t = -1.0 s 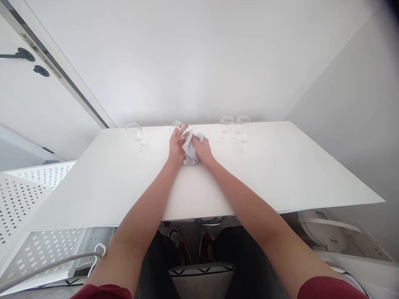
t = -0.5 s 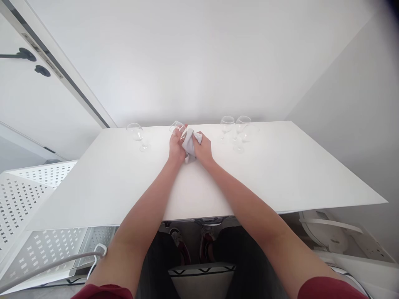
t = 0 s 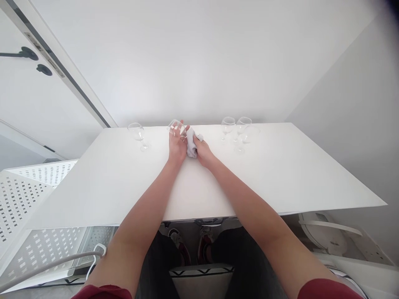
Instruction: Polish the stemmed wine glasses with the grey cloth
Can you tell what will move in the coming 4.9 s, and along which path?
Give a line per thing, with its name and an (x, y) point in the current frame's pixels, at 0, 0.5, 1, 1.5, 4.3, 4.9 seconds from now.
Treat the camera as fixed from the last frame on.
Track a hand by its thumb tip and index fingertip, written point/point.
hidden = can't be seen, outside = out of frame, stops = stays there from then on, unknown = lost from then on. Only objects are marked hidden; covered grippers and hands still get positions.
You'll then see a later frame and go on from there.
grey cloth: (192, 143) (198, 134) (193, 145) (193, 150) (190, 155) (192, 156)
clear stemmed wine glass: (178, 131) (180, 132) (182, 131) (181, 131) hidden (227, 137)
left hand: (177, 127)/(178, 122) (180, 127)/(180, 121) (176, 126)/(185, 126) (172, 126)/(186, 126) unknown
right hand: (193, 134)/(189, 137) (204, 132)/(201, 134) (188, 136)/(188, 143) (191, 135)/(190, 143) (183, 154)/(181, 156) (181, 154)/(179, 155)

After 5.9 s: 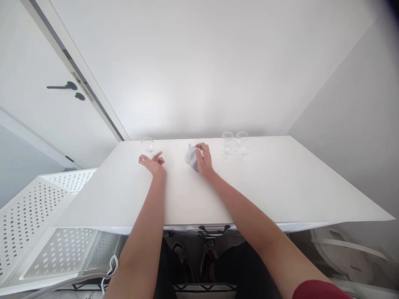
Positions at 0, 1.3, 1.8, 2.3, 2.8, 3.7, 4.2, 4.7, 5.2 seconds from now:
grey cloth: (193, 157) (188, 165) (184, 162) (184, 168) (184, 168) (188, 168) (189, 165) (191, 162) (192, 160)
clear stemmed wine glass: (148, 147) (172, 150) (176, 155) (175, 161) (175, 162) (175, 162) (178, 161) stops
left hand: (141, 155)/(143, 154) (176, 151)/(174, 148) (180, 154)/(178, 154) (180, 159)/(179, 158) (179, 160)/(177, 159) (181, 158)/(177, 158) (181, 157)/(178, 157) (185, 160)/(182, 157) (183, 158)/(182, 161)
right hand: (196, 150)/(192, 150) (195, 150)/(194, 151) (185, 172)/(181, 153) (184, 175)/(182, 155) (186, 177)/(182, 155) (191, 173)/(186, 158) (194, 171)/(189, 156) (193, 166)/(191, 154) (189, 162)/(190, 155)

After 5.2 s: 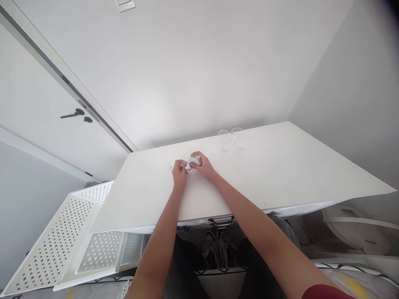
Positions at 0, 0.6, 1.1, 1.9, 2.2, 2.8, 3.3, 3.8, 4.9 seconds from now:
grey cloth: (194, 162) (205, 157) (201, 152) (199, 161) (192, 165) (198, 160) (198, 159) (193, 161) (191, 163)
clear stemmed wine glass: (183, 165) (174, 164) (190, 158) (176, 157) (169, 158) (189, 159) (192, 158) stops
left hand: (185, 161)/(185, 164) (178, 162)/(173, 156) (189, 165)/(189, 168) (194, 166)/(187, 165) (185, 163)/(180, 169) (199, 170)/(196, 170) (201, 175)/(197, 180) stops
right hand: (191, 164)/(191, 157) (202, 153)/(205, 153) (202, 152)/(200, 152) (191, 159)/(196, 167) (190, 168)/(192, 165) (196, 157)/(193, 151) (202, 154)/(195, 155) (193, 163)/(193, 153) (189, 167)/(193, 151)

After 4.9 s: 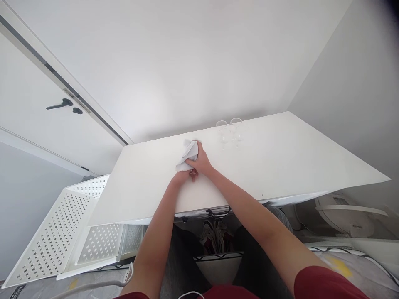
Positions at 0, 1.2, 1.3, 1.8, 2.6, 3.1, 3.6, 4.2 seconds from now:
grey cloth: (188, 155) (193, 152) (194, 151) (184, 158) (185, 163) (198, 148) (185, 165) (184, 163)
clear stemmed wine glass: (190, 150) (193, 153) (194, 153) (182, 154) (179, 156) (172, 155) (177, 154) (175, 154)
left hand: (196, 165)/(194, 172) (200, 166)/(197, 171) (200, 166)/(197, 172) (194, 162)/(194, 168) (177, 153)/(182, 149) (166, 153)/(175, 149) (174, 152)/(180, 148) (171, 152)/(178, 148)
right hand: (187, 160)/(190, 144) (195, 151)/(191, 147) (197, 148)/(190, 147) (183, 159)/(182, 158) (185, 168)/(185, 167) (195, 152)/(196, 148) (183, 159)/(184, 160) (184, 158)/(188, 159)

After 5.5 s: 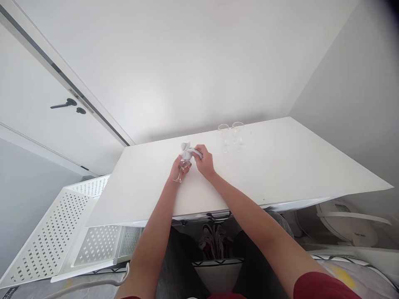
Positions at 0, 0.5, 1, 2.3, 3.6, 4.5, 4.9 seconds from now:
grey cloth: (190, 153) (193, 157) (192, 162) (184, 170) (193, 154) (197, 161) (190, 175)
clear stemmed wine glass: (183, 164) (170, 155) (175, 156) (175, 156) (175, 162) (175, 157) (180, 156)
left hand: (181, 153)/(189, 157) (165, 153)/(165, 148) (180, 159)/(172, 148) (177, 155)/(176, 151) (165, 153)/(179, 154) (172, 152)/(177, 151) (183, 158)/(180, 149)
right hand: (194, 152)/(195, 152) (190, 155)/(196, 158) (189, 153)/(190, 156) (186, 158)/(187, 161) (199, 146)/(193, 148) (195, 156)/(195, 153) (184, 166)/(186, 166)

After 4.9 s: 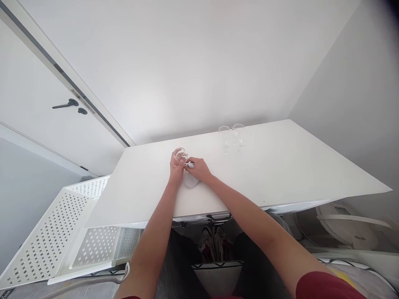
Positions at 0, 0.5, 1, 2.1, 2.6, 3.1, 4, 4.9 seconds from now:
grey cloth: (190, 176) (192, 177) (241, 181) (253, 175) (275, 166) (290, 165) (275, 167) (262, 168)
clear stemmed wine glass: (181, 157) (187, 157) (240, 156) (251, 153) stops
left hand: (184, 159)/(181, 150) (188, 160)/(186, 149) (179, 156)/(191, 158) (198, 168)/(188, 176) (195, 163)/(187, 176) (194, 166)/(183, 172) (196, 165)/(187, 175) (221, 161)/(218, 151)
right hand: (185, 167)/(187, 167) (189, 168)/(192, 171) (235, 170)/(239, 173) (246, 166)/(254, 162) (270, 158)/(271, 155) (282, 151)/(289, 156) (269, 155)/(275, 162) (249, 166)/(243, 151)

